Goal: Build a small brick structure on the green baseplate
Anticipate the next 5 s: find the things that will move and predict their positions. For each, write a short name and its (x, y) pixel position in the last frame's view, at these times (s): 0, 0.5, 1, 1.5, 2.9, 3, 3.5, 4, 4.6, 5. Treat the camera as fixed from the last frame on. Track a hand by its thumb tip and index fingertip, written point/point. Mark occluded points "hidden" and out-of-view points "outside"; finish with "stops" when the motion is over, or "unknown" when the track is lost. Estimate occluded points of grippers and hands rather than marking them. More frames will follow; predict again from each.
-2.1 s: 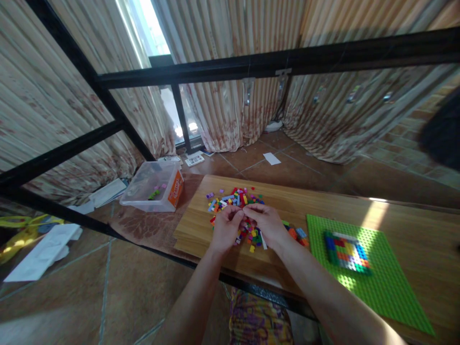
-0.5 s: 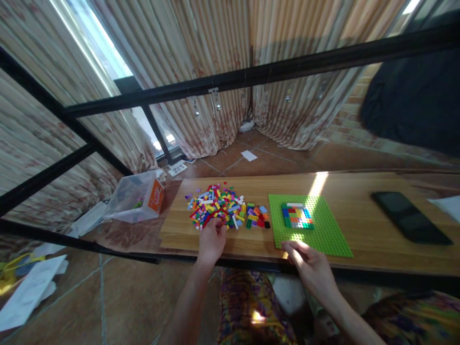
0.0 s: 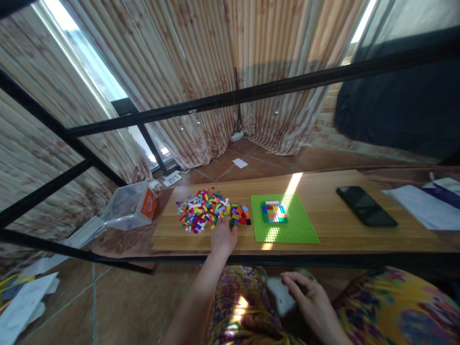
green square brick: (232, 223) (230, 223) (262, 252) (283, 253) (273, 206) (274, 206) (274, 208) (272, 208) stops
left hand: (233, 228)/(231, 221) (232, 227)/(234, 221) (265, 250)/(262, 246) (283, 251)/(284, 245) (270, 213)/(272, 204) (270, 213)/(273, 204) (271, 213)/(273, 204) (271, 212)/(273, 205) (245, 214)/(245, 201) (231, 224)/(230, 213)
right hand: (284, 279)/(279, 278) (292, 299)/(286, 301) (292, 290)/(286, 276) (284, 262)/(276, 244) (278, 207)/(274, 202) (279, 207)/(274, 202) (278, 204)/(274, 202) (277, 205)/(273, 202) (281, 202)/(276, 199) (278, 203)/(273, 205)

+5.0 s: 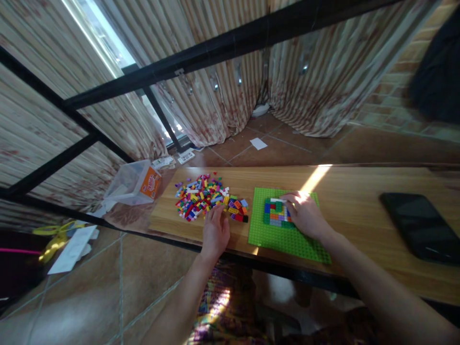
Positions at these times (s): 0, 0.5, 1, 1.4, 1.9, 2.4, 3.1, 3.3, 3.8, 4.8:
small lilac brick: hidden hidden (255, 215) (277, 217) (285, 205) (285, 206) (282, 206) stops
left hand: (224, 219)/(225, 207) (228, 207)/(232, 203) (255, 216)/(257, 218) (278, 220)/(278, 225) (260, 226)/(264, 219) (261, 226)/(266, 223) (261, 227)/(267, 224) (261, 226)/(267, 224) (228, 219)/(231, 214) (225, 206)/(228, 200)
right hand: (286, 202)/(279, 203) (284, 202)/(277, 203) (278, 214)/(270, 204) (280, 220)/(273, 216) (285, 206)/(281, 206) (284, 206)/(282, 202) (284, 204)/(283, 207) stops

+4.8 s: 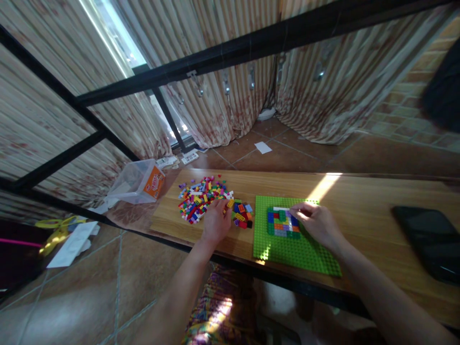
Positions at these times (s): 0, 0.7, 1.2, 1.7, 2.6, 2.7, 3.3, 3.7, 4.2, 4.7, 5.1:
small orange brick: (229, 207) (245, 213) (276, 211) (273, 211) (277, 210) stops
left hand: (230, 210)/(233, 204) (246, 217)/(247, 214) (276, 213)/(279, 210) (273, 215)/(275, 208) (277, 213)/(280, 214) (277, 212)/(280, 214) (275, 209)/(275, 206) (277, 211)/(275, 207) (279, 211)/(277, 209) (229, 231)/(231, 223) (234, 226)/(234, 225)
right hand: (292, 211)/(290, 213) (293, 210)/(289, 213) (294, 210)/(289, 213) (294, 210)/(289, 214) (294, 211)/(289, 213) (294, 211)/(289, 213) (293, 212)/(289, 212) (292, 211)/(289, 211) (291, 213)/(288, 212) (305, 217)/(299, 218) (299, 215)/(296, 216)

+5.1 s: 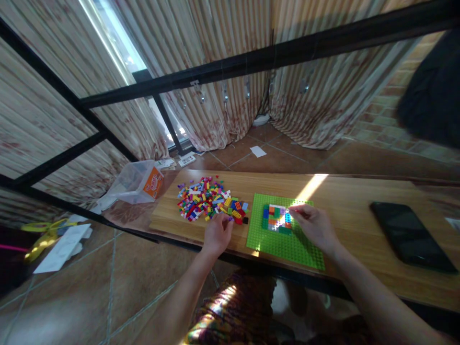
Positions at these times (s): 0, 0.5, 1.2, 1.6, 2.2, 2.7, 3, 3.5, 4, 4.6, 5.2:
small lilac brick: (231, 220) (261, 231) (285, 219) (273, 215) (271, 214) (271, 213) hidden hidden hidden hidden hidden
lime green brick: hidden hidden hidden hidden hidden hidden hidden hidden (242, 213) (245, 208) (273, 207)
left hand: (230, 222)/(231, 222) (260, 228)/(261, 240) (270, 226)/(272, 221) (269, 225)/(268, 215) (270, 226)/(270, 213) (273, 228)/(272, 212) (273, 231)/(269, 211) (253, 213)/(250, 198) (236, 208)/(242, 198) (245, 211)/(244, 205) (274, 220)/(275, 212)
right hand: (290, 211)/(287, 212) (259, 237)/(253, 231) (285, 221)/(283, 220) (276, 216)/(273, 215) (273, 215)/(270, 209) (276, 213)/(273, 213) (276, 217)/(271, 215) (279, 221)/(272, 215) (272, 218)/(267, 215) (273, 217)/(269, 215) (294, 205)/(289, 205)

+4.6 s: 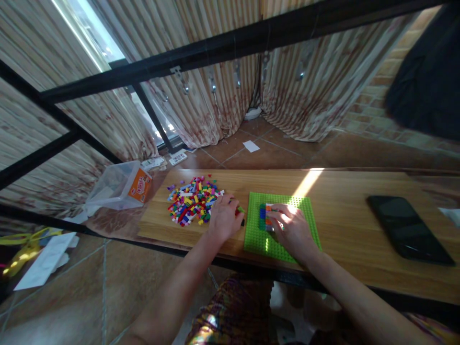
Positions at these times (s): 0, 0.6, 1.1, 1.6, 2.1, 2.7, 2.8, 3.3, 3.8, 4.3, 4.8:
lime green brick: (240, 210) (270, 207) (274, 209) (265, 246) (259, 242) (251, 227) (247, 226) hidden hidden hidden hidden
small light blue brick: hidden hidden hidden hidden hidden hidden hidden (211, 215) (261, 220) (267, 213) (271, 213)
left hand: (241, 213)/(240, 207) (271, 221)/(273, 213) (281, 224)/(284, 214) (272, 250)/(268, 239) (264, 241)/(262, 234) (213, 220)/(216, 213) (213, 219)/(215, 213) (215, 213)/(216, 210) (260, 225)/(263, 216) (267, 220)/(269, 206) (270, 224)/(274, 211)
right hand: (271, 218)/(266, 216) (292, 205)/(286, 205) (294, 205)/(287, 204) (280, 218)/(276, 217) (265, 239)/(259, 237) (249, 230)/(245, 226) (244, 228)/(241, 223) (239, 229)/(237, 222) (266, 225)/(258, 215) (288, 223)/(284, 220) (285, 217)/(280, 213)

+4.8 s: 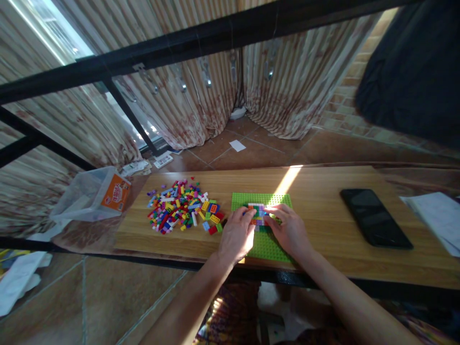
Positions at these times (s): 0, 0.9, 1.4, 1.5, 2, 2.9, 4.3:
thin white brick: hidden hidden hidden hidden hidden (189, 218) (250, 209)
left hand: (253, 225)/(257, 212) (254, 229)/(261, 213) (247, 231)/(245, 207) (248, 230)/(244, 204) (253, 229)/(249, 203) (192, 222)/(191, 215) (247, 204)/(249, 203)
right hand: (267, 217)/(263, 213) (265, 217)/(264, 220) (266, 206)/(265, 206) (264, 207)/(263, 208) (266, 203)/(265, 204) (270, 207)/(268, 205) (271, 206)/(268, 206)

